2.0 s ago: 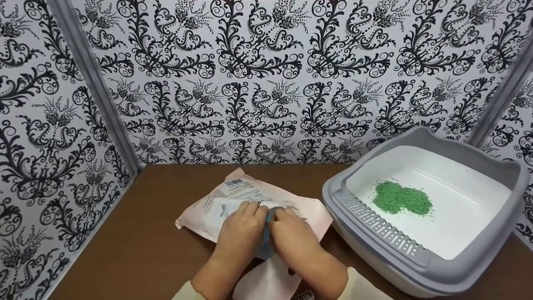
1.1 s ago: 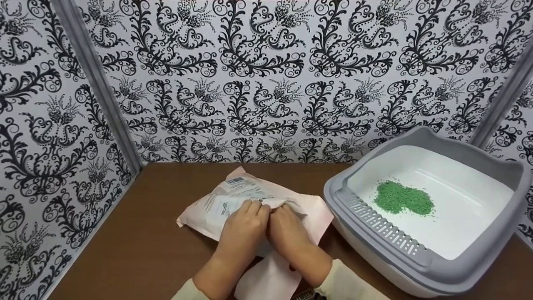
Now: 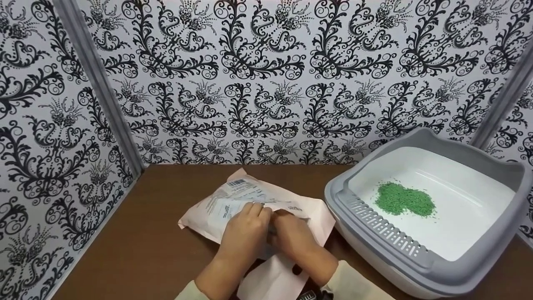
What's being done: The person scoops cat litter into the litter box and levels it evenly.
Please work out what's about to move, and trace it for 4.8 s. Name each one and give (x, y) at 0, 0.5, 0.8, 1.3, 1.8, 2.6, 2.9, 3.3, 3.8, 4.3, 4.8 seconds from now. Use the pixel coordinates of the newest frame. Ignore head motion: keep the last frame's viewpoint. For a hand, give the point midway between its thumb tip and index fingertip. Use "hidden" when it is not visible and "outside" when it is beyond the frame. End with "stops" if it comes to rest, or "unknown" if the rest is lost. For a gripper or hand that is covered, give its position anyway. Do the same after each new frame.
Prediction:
blue plastic scoop: hidden (275, 233) (276, 232) (278, 232) (286, 235) (302, 237) (306, 238) (320, 237) (335, 228) (351, 213) (361, 206)
right hand: (270, 231) (275, 235) (283, 237) (293, 239) (305, 244) (330, 251) (337, 256) (354, 255) (368, 247) (382, 234) (393, 226)

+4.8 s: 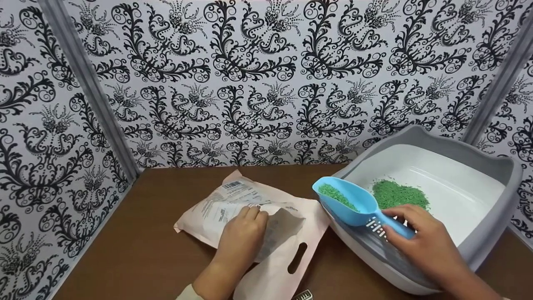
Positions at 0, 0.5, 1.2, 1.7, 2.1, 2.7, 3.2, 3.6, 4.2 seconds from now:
blue plastic scoop: (354, 204) (366, 201) (396, 196) (417, 197) (426, 200) (431, 202) stops
right hand: (385, 223) (399, 221) (425, 215) (444, 211) (450, 207) (450, 206) (451, 208) (453, 208) (458, 206)

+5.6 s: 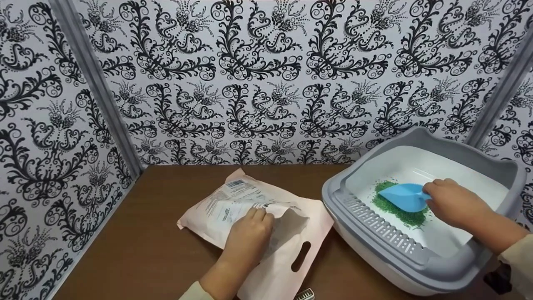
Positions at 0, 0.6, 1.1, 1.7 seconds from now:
right hand: (429, 202) (423, 214) (429, 204) (431, 210)

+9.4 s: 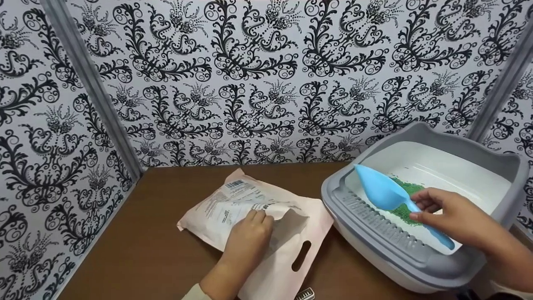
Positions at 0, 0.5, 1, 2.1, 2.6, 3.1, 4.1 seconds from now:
blue plastic scoop: (388, 193) (373, 208) (357, 251) (345, 266) stops
right hand: (411, 211) (402, 226) (390, 265) (370, 290) (366, 288) (363, 277) (322, 222)

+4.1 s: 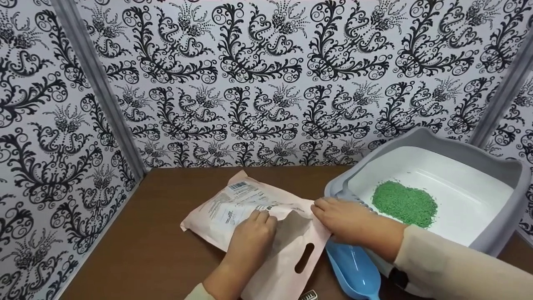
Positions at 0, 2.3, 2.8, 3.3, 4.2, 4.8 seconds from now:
pink cat litter bag: (259, 229) (250, 224) (247, 223) (246, 224) (242, 226) (240, 226)
left hand: (273, 228) (239, 279) (229, 266) (227, 257) (222, 252) (222, 253)
right hand: (325, 225) (325, 220) (321, 217) (307, 198) (294, 206) (295, 221)

